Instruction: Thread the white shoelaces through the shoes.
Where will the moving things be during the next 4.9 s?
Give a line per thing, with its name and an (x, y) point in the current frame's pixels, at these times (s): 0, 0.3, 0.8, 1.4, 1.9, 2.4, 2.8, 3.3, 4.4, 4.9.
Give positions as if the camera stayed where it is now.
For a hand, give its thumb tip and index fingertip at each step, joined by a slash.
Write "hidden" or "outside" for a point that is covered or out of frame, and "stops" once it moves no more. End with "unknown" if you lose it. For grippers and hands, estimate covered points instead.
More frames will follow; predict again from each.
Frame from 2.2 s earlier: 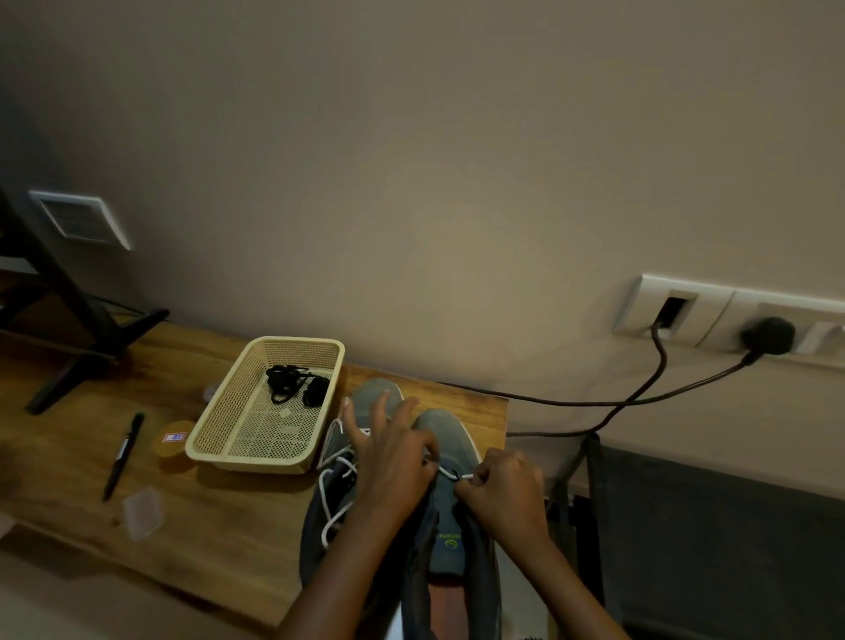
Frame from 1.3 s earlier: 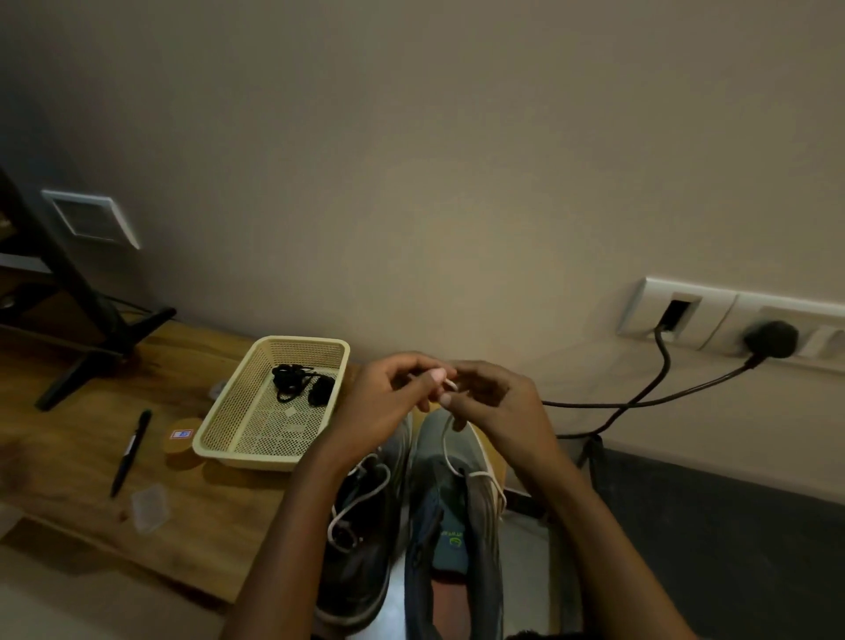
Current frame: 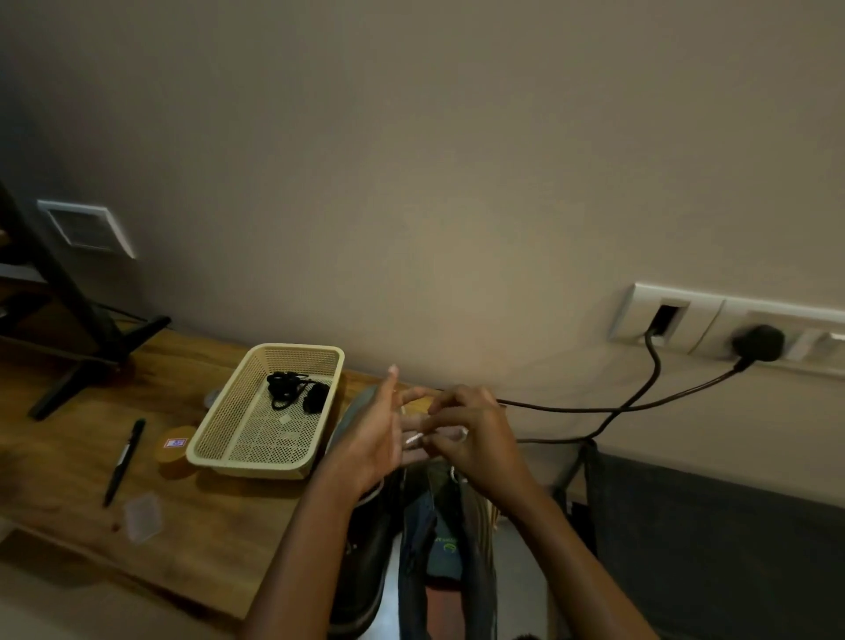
white shoelace: (442, 442) (474, 468) (473, 469) (502, 456) (497, 450) (503, 453) (500, 451) (465, 463) (444, 472) (449, 470)
left hand: (398, 367)/(436, 391) (431, 451)/(413, 470) (427, 472)/(427, 418) (420, 479)/(407, 403) (419, 485)/(402, 407) (425, 491)/(390, 422) (417, 485)/(393, 427) (418, 465)/(422, 467) (395, 448)/(396, 449) (418, 475)/(416, 471)
right hand: (423, 436)/(418, 430) (468, 432)/(463, 427) (441, 464)/(444, 472) (432, 484)/(434, 485) (432, 472)/(431, 476) (431, 469)/(426, 477) (424, 471)/(427, 483) (464, 489)/(474, 507) (454, 479)/(465, 485) (452, 479)/(463, 485)

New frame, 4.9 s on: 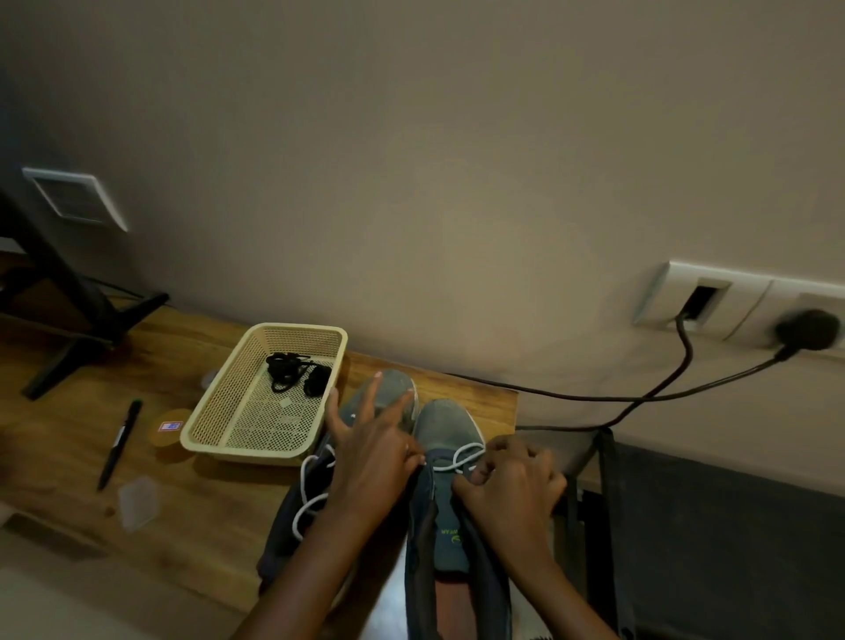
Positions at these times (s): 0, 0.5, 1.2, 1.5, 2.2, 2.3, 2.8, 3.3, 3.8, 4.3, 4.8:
white shoelace: (457, 461) (454, 462) (460, 462) (445, 464) (451, 463) (452, 464) (426, 460) (446, 469) (461, 616) outside (490, 486)
grey sneaker: (454, 527) (457, 529) (456, 528) (455, 529) (455, 528) (454, 528) (452, 530) (474, 585) stops
left hand: (424, 466)/(422, 461) (399, 444)/(399, 433) (428, 451)/(425, 442) (374, 419)/(381, 405) (418, 450)/(425, 433) (427, 451)/(425, 439) (391, 406)/(387, 410) (357, 373)/(358, 377) (321, 254)/(316, 274) unknown
right hand: (460, 471)/(472, 477) (461, 481)/(473, 488) (462, 478)/(470, 484) (462, 485)/(469, 488) (461, 475)/(469, 477) (460, 475)/(469, 478) (477, 455)/(482, 469) (500, 448)/(504, 456) (608, 360)/(595, 364) (654, 392)/(654, 343) (514, 442)/(521, 445)

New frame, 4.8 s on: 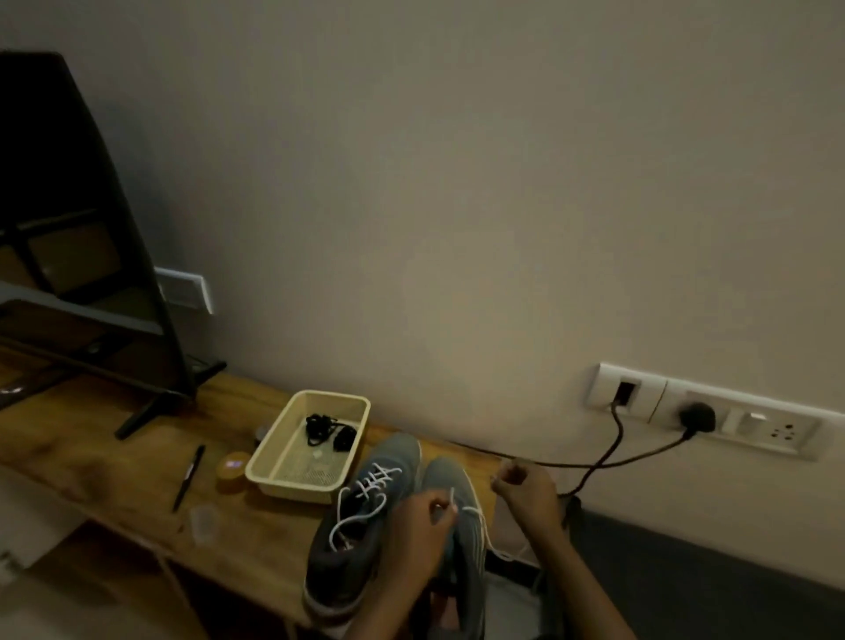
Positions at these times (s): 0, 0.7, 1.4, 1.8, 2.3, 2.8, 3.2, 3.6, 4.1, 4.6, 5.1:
white shoelace: (473, 512) (463, 521) (485, 512) (499, 486) (505, 493) (483, 549) (480, 559) (482, 549) (491, 502) (485, 516) (452, 513)
left hand: (453, 496)/(451, 501) (471, 545)/(465, 557) (472, 442)/(475, 438) (493, 345)/(497, 355) (467, 360)/(467, 370) (481, 525)/(480, 522) (477, 525)/(478, 524) (470, 506)/(473, 518) (459, 353)/(466, 345) (420, 350)/(427, 349) (425, 480)/(421, 473)
right hand: (491, 485)/(495, 484) (472, 512)/(473, 506) (512, 433)/(514, 432) (541, 352)/(546, 352) (540, 356)/(537, 361) (489, 509)/(489, 506) (478, 517)/(486, 513) (491, 508)/(493, 506) (555, 345)/(563, 342) (536, 364)/(538, 364) (471, 488)/(468, 486)

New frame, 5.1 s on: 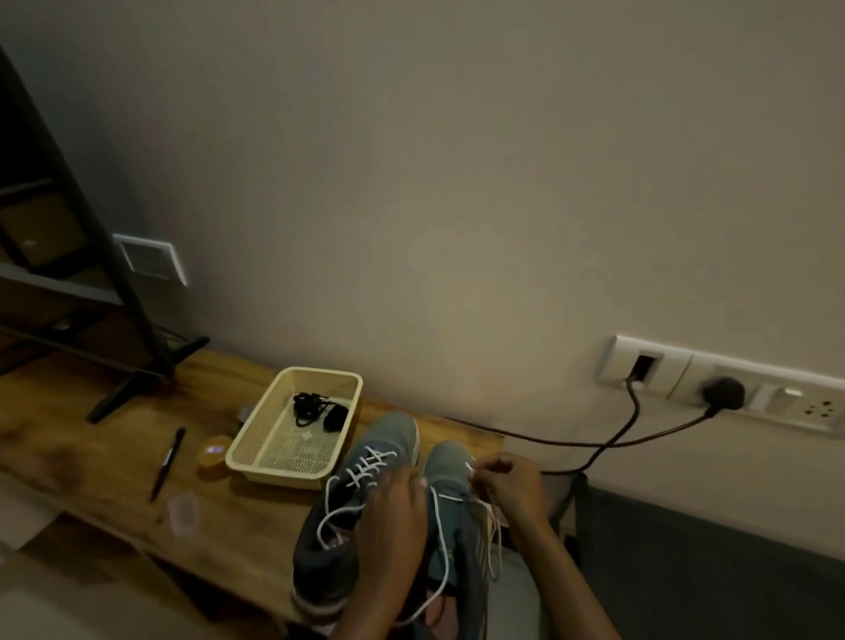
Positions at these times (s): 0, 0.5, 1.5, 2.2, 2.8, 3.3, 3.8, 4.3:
white shoelace: (452, 504) (442, 498) (434, 501) (438, 510) (444, 502) (450, 503) (447, 505) (431, 499)
left hand: (422, 469)/(417, 460) (415, 491)/(425, 489) (419, 506)/(427, 498) (421, 510)/(438, 512) (416, 489)/(427, 487) (433, 482)/(431, 483) (431, 474)/(432, 457) (407, 462)/(410, 458)
right hand: (472, 475)/(469, 475) (460, 487)/(459, 494) (433, 500)/(437, 504) (430, 514)/(431, 503) (441, 503)/(444, 479) (452, 544)/(464, 534) (447, 518)/(464, 513) (457, 508)/(464, 504)

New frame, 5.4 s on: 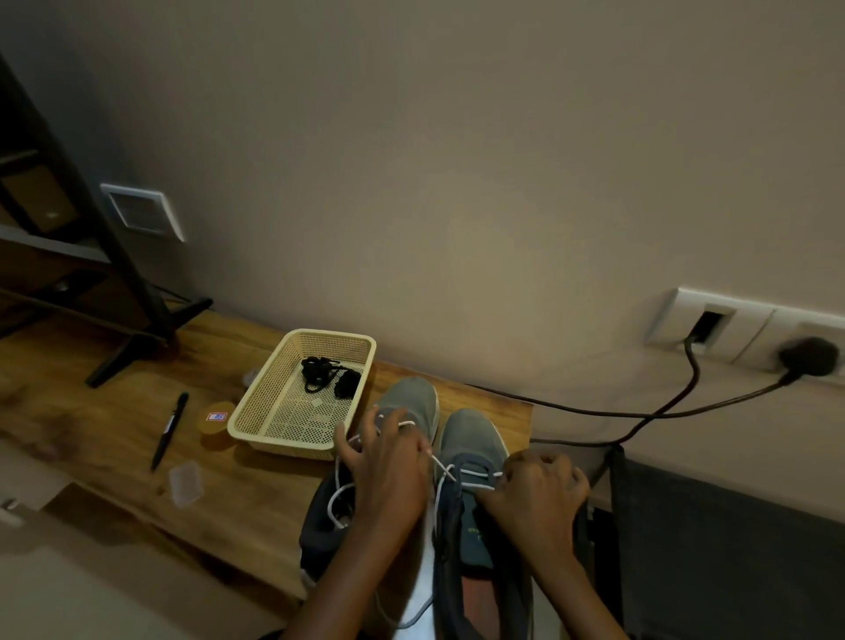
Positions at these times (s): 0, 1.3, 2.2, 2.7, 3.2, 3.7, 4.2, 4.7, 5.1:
white shoelace: (453, 476) (453, 477) (470, 479) (472, 476) (458, 487) (471, 586) (473, 533) (477, 512) (484, 484)
left hand: (430, 438)/(432, 438) (428, 433)/(431, 427) (454, 474)/(451, 478) (455, 460)/(441, 467) (453, 382)/(452, 392) (490, 352)/(490, 364) (381, 362)/(414, 353) (470, 449)/(471, 452) (485, 525)/(482, 509)
right hand: (486, 473)/(501, 467) (484, 476)/(497, 472) (480, 472)/(503, 479) (483, 468)/(504, 479) (495, 419)/(489, 429) (467, 405)/(455, 396) (496, 429)/(491, 443) (481, 481)/(503, 501) (492, 483)/(512, 507)

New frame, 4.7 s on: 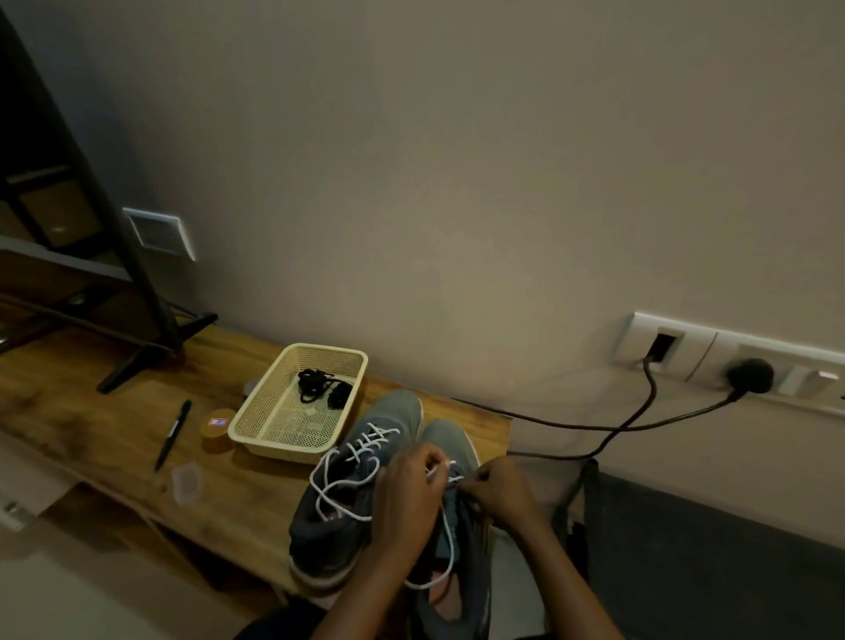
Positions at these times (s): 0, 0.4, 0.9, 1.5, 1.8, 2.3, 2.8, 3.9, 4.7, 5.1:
white shoelace: (449, 508) (459, 486) (459, 485) (460, 485) (453, 487) (447, 483) (452, 484) (459, 483) (456, 485) (448, 484)
grey sneaker: (456, 532) (456, 535) (454, 535) (455, 534) (452, 541) stops
left hand: (445, 451)/(446, 454) (459, 524)/(456, 508) (452, 474)/(454, 471) (454, 479)/(461, 482) (449, 484)/(447, 478) (469, 522)/(445, 537) (459, 515)/(446, 531) (449, 510)/(438, 530) (448, 523)/(439, 488) (472, 516)/(446, 516)
right hand: (457, 484)/(475, 501) (468, 486)/(482, 506) (468, 489)/(481, 508) (473, 489)/(468, 496) (477, 474)/(478, 480) (463, 484)/(464, 481) (472, 478)/(468, 467) (509, 457)/(509, 454) (492, 463)/(493, 461) (466, 480)/(466, 471)

